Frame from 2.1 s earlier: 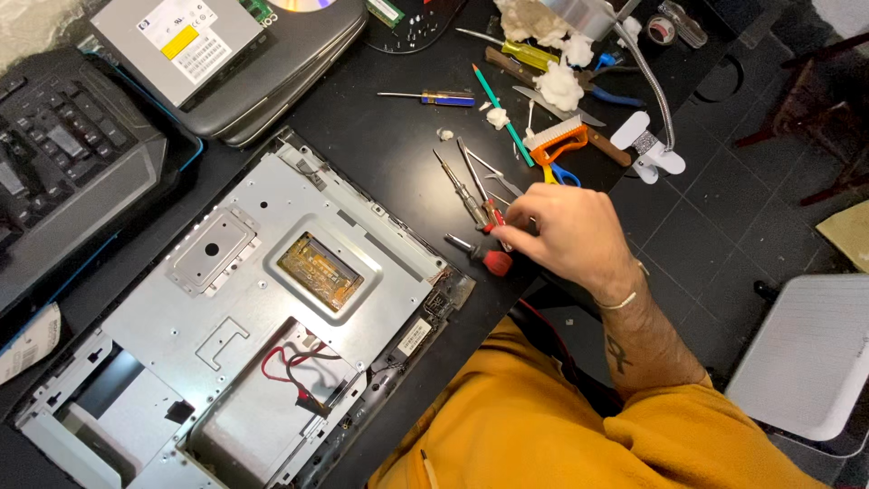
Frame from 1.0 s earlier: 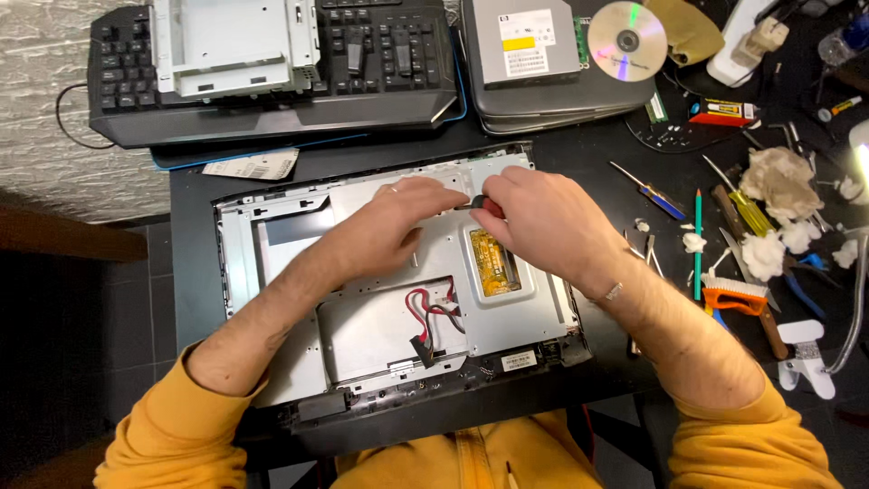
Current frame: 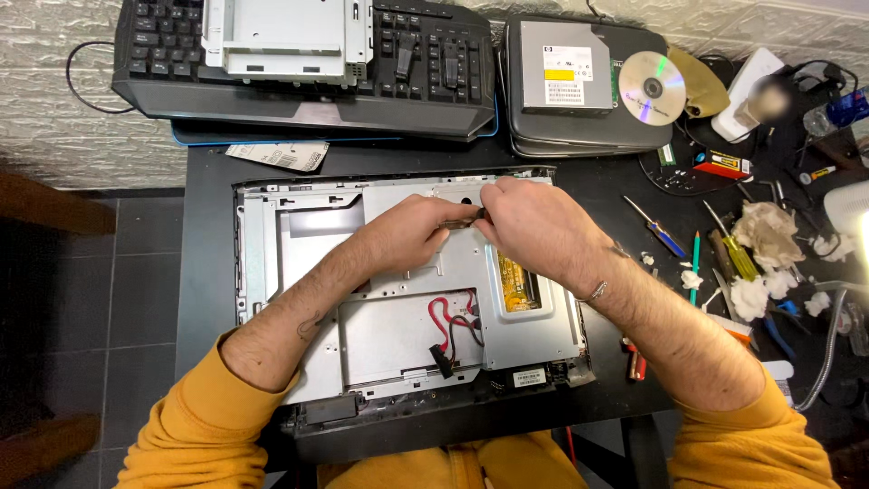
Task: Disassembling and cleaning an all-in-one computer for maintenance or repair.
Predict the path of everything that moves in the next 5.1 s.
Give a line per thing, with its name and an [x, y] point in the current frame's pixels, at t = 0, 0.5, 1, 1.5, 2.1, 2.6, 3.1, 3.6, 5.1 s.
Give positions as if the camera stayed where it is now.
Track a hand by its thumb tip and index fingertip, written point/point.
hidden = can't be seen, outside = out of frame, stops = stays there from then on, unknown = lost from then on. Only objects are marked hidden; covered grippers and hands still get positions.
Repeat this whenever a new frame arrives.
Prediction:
stubby red-handled screwdriver: [482, 215] [474, 219] hidden hidden [483, 205] [491, 197] [483, 216] hidden hidden
left hand: [450, 231]/[483, 213] [451, 231]/[476, 223] [456, 228]/[469, 229] [463, 231]/[477, 210] [499, 221]/[486, 215] [505, 219]/[495, 202] [502, 226]/[491, 213] [497, 229]/[485, 221] [485, 229]/[491, 214]
right hand: [485, 220]/[495, 213] [484, 219]/[490, 211] [487, 216]/[478, 210] [491, 217]/[474, 217] [479, 215]/[486, 200] [489, 210]/[490, 192] [495, 219]/[493, 217] [496, 222]/[485, 223] [493, 226]/[484, 217]

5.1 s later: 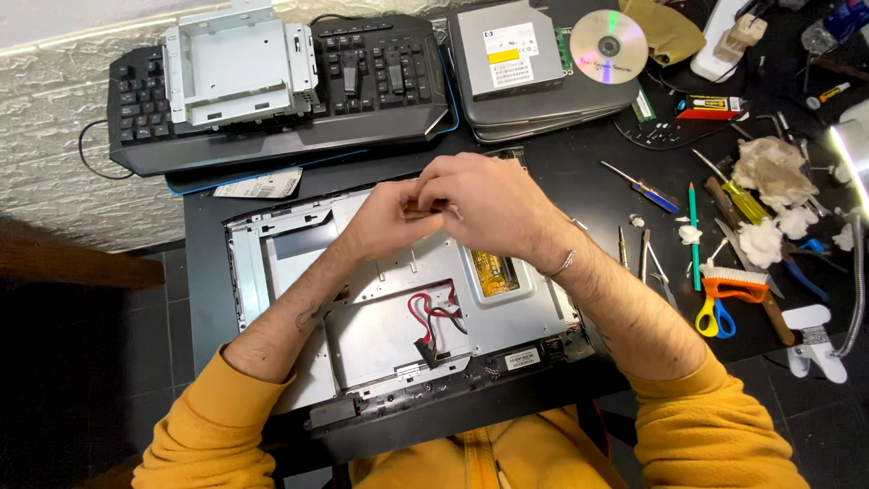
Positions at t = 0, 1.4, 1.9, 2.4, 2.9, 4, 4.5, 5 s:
stubby red-handled screwdriver: hidden [572, 292] [578, 307] [490, 224] [445, 197] [431, 199] stops
left hand: [443, 221]/[446, 205] [442, 222]/[431, 216] [440, 221]/[432, 222] [444, 217]/[469, 206] [443, 220]/[448, 206] [443, 213]/[440, 198] [453, 225]/[432, 203] [454, 219]/[432, 203]
right hand: [439, 216]/[429, 209] [581, 306]/[586, 276] [590, 317]/[597, 292] [486, 229]/[485, 206] [438, 210]/[431, 184] [444, 213]/[426, 193] [433, 220]/[423, 202] [433, 212]/[427, 194]

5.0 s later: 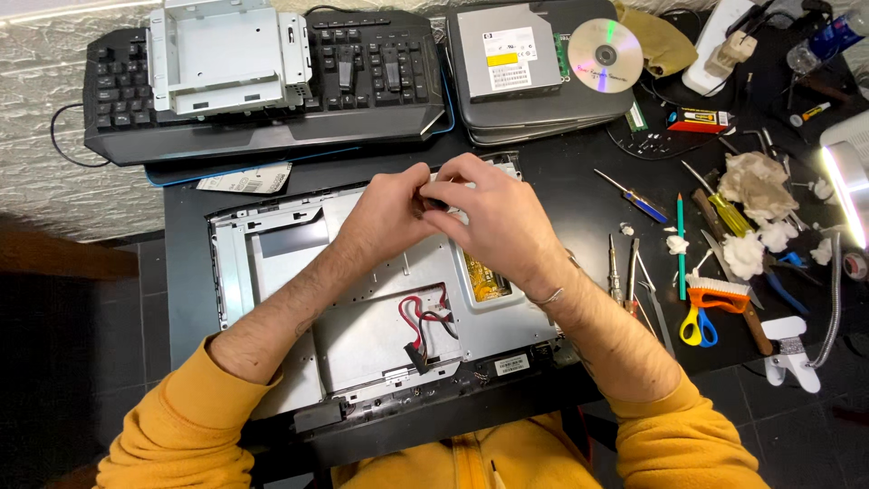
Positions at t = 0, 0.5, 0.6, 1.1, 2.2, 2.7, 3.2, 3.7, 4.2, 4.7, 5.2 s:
stubby red-handled screwdriver: [433, 202] [433, 203] [433, 203] [448, 190] [629, 324] [635, 327] [606, 342] [601, 339] stops
left hand: [449, 221]/[427, 203] [454, 222]/[432, 201] [456, 218]/[439, 201] [429, 233]/[435, 192] [562, 196]/[555, 202] [586, 190]/[566, 185] [429, 221]/[426, 200] [434, 225]/[422, 213] [442, 236]/[426, 205] [439, 227]/[423, 210] [440, 226]/[424, 212]
right hand: [429, 214]/[425, 195] [427, 215]/[424, 192] [431, 211]/[420, 193] [445, 200]/[436, 176] [648, 326]/[637, 312] [656, 332]/[643, 316] [633, 339]/[614, 333] [629, 331]/[611, 328] stops

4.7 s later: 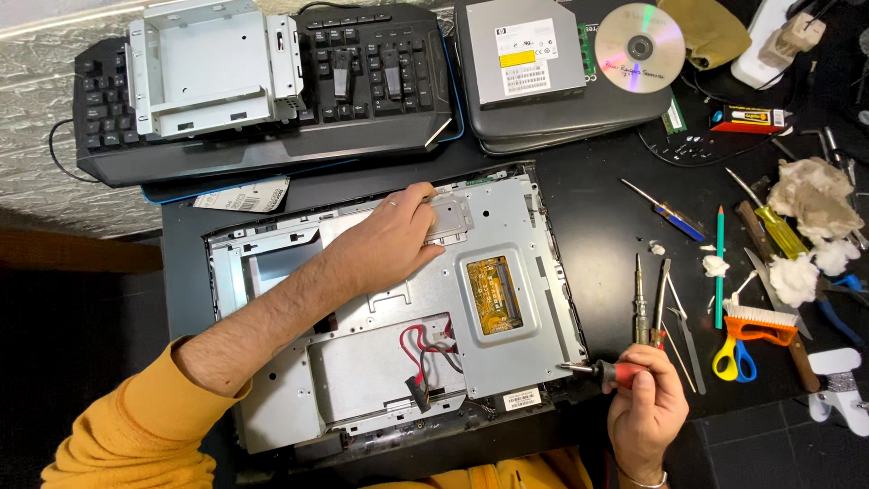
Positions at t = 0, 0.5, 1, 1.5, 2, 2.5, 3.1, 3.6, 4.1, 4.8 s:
stubby red-handled screwdriver: [612, 372] [612, 372] [611, 372] [611, 371] [610, 372] [621, 371] [624, 369] [622, 372] [622, 370] [623, 354]
small metal cover plate: [448, 217] [447, 218] [426, 223] [442, 223] [400, 174] [358, 189] [362, 168] [370, 160] [382, 150] [595, 218]
left hand: [440, 251]/[423, 232] [441, 251]/[424, 234] [413, 265]/[420, 211] [439, 257]/[426, 233] [401, 203]/[386, 202] [341, 166]/[359, 208] [340, 162]/[356, 197] [346, 161]/[362, 195] [359, 150]/[373, 185] [580, 240]/[579, 217]

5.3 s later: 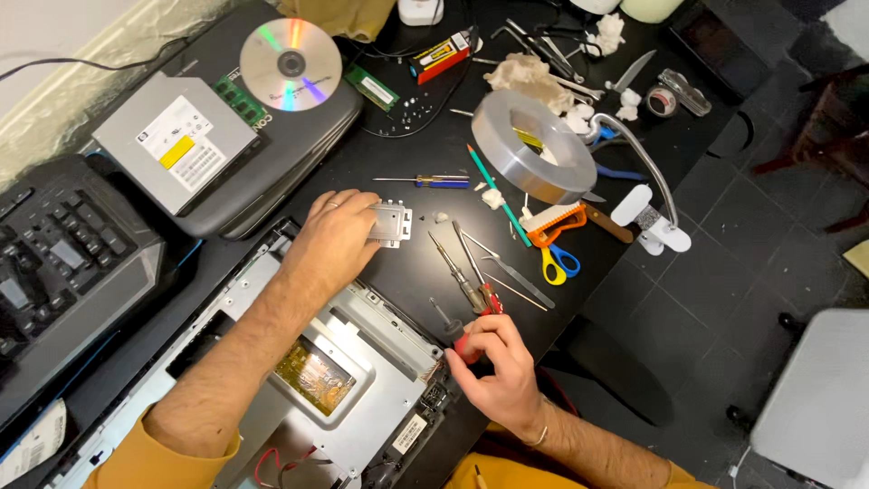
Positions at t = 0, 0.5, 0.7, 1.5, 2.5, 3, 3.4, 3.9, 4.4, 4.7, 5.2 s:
left hand: [375, 248]/[376, 217] [260, 379]/[261, 355] outside/[114, 481] outside/[60, 488] outside/[98, 468] outside/[97, 469] outside/[100, 467] outside/[109, 457] [171, 452]/[94, 405] [205, 406]/[154, 361] [195, 398]/[159, 368]
right hand: [450, 347]/[468, 355] [449, 346]/[460, 353] [442, 353]/[446, 352] [289, 344]/[242, 358] [241, 339]/[225, 356] [240, 339]/[225, 358] [238, 341]/[236, 350] [323, 340]/[308, 326] [415, 423]/[415, 384] [420, 450]/[415, 384] [437, 441]/[426, 396]

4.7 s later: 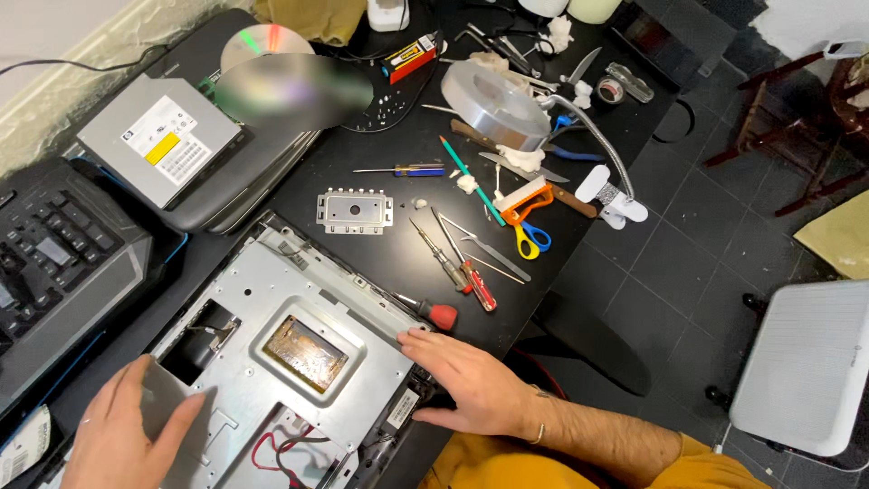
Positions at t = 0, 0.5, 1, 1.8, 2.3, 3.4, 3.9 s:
orange brush with white bristles: [524, 200] [524, 200] [520, 200] [178, 356] [158, 365] [155, 367] [170, 364]
left hand: [194, 397]/[139, 358] [183, 390]/[144, 365] [166, 420]/[136, 378] outside/[79, 441] outside/[64, 440] outside outside
right hand: [412, 415]/[403, 349] [427, 401]/[414, 358] [527, 219]/[519, 207] [193, 365]/[181, 352] [171, 376]/[162, 365] [164, 372]/[159, 366] [174, 374]/[169, 366]

